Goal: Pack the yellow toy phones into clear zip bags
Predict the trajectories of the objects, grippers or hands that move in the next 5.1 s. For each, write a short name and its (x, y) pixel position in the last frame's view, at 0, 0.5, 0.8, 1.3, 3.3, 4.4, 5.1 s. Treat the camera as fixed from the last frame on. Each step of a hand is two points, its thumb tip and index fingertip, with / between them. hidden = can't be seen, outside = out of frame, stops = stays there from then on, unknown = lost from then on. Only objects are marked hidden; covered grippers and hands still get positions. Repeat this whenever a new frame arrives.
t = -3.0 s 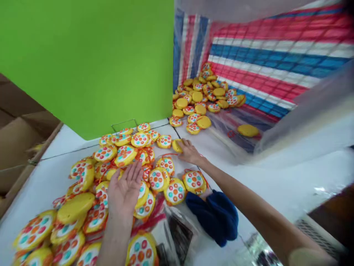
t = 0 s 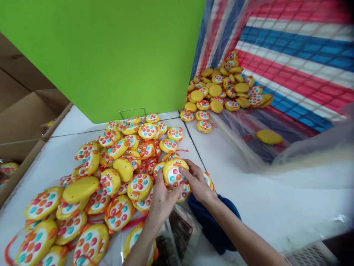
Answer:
yellow toy phone: (176, 174) (175, 176) (174, 176) (144, 167) (145, 150) hidden hidden
yellow toy phone: (138, 245) (138, 245) (138, 245) (138, 245) (138, 250) (144, 196) hidden
left hand: (182, 181)/(171, 167) (180, 185)/(170, 166) (176, 188)/(167, 169) (145, 174)/(156, 169) (142, 262)/(143, 230) (137, 176)/(127, 163) unknown
right hand: (179, 168)/(177, 162) (171, 179)/(172, 163) (168, 181)/(171, 167) (199, 154)/(198, 151) (193, 247)/(177, 213) (149, 176)/(148, 156) (200, 124)/(200, 118)

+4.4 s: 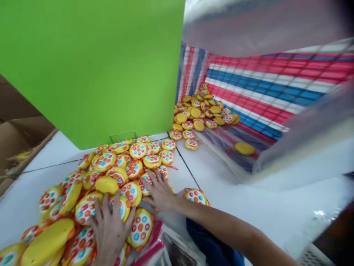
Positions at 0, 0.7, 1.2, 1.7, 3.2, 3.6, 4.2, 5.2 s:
yellow toy phone: (191, 144) (189, 138) (184, 169) (174, 203) (139, 169) stops
yellow toy phone: (244, 149) (244, 149) (244, 149) (244, 149) (241, 144) (199, 161) (171, 200) (163, 201)
right hand: (143, 204)/(141, 181) (187, 143)/(186, 137) (187, 164)/(180, 164) (185, 206)/(176, 193) (235, 142)/(239, 140) (203, 155)/(198, 159) (175, 204)/(171, 185) (187, 215)/(181, 196)

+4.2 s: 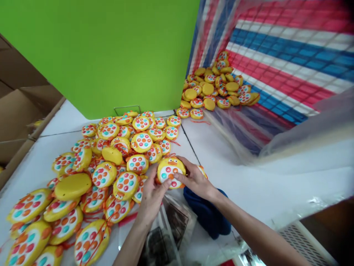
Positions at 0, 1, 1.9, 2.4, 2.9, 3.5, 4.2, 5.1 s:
yellow toy phone: (171, 171) (164, 172) (165, 170) (128, 127) stops
yellow toy phone: (183, 112) (183, 112) (183, 112) (181, 113) (191, 129) (177, 158) (174, 177) (133, 148)
left hand: (172, 178)/(163, 162) (155, 172)/(164, 181) (159, 167)/(156, 164) unknown
right hand: (174, 174)/(172, 158) (185, 185)/(181, 169) (184, 162)/(180, 157) (184, 119)/(181, 110) (194, 132)/(190, 123) (184, 165)/(180, 152) (176, 183)/(172, 173) (195, 113)/(197, 113)

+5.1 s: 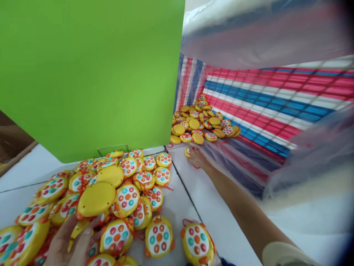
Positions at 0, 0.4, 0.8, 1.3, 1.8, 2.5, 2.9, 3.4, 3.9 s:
yellow toy phone: (109, 212) (98, 199) stops
yellow toy phone: (189, 152) (190, 168) (167, 246) outside outside outside outside hidden hidden
dark blue cloth: (226, 263) (226, 263) (226, 263) outside hidden hidden (229, 245) hidden hidden
right hand: (186, 150)/(188, 149) (191, 163)/(186, 164) (176, 260)/(168, 221) outside outside outside (222, 224)/(224, 221) outside unknown

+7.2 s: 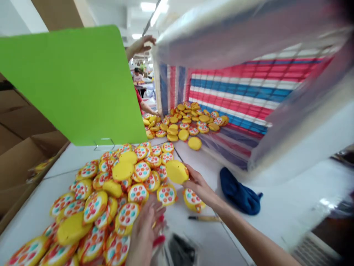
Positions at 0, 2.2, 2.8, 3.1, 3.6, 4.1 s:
yellow toy phone: (177, 172) (99, 175) (99, 179) (104, 177) stops
yellow toy phone: hidden (189, 165) (189, 165) (193, 166) (185, 166) (165, 203)
left hand: (151, 206)/(155, 199) (98, 173)/(87, 169) (104, 176)/(99, 172) (109, 179)/(105, 173) (152, 208)/(153, 202) (152, 208)/(153, 199)
right hand: (184, 184)/(175, 167) (202, 187)/(203, 177) (198, 180)/(198, 170) (196, 172)/(197, 162) (191, 163)/(189, 162) (174, 195)/(171, 186)

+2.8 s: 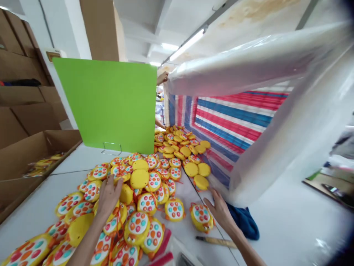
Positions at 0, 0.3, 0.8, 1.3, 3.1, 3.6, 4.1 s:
yellow toy phone: (116, 180) (122, 178) (122, 176) (122, 176) hidden hidden hidden
yellow toy phone: (201, 182) (201, 181) (198, 179) (188, 206) (148, 227) (126, 203) (106, 229)
left hand: (121, 178)/(114, 174) (126, 181)/(121, 175) (168, 213)/(165, 209) (170, 213)/(167, 206) (144, 211)/(144, 214) (120, 192)/(123, 192) (105, 218)/(108, 211)
right hand: (206, 196)/(205, 187) (202, 189)/(203, 179) (201, 177)/(197, 177) (190, 203)/(185, 195) unknown

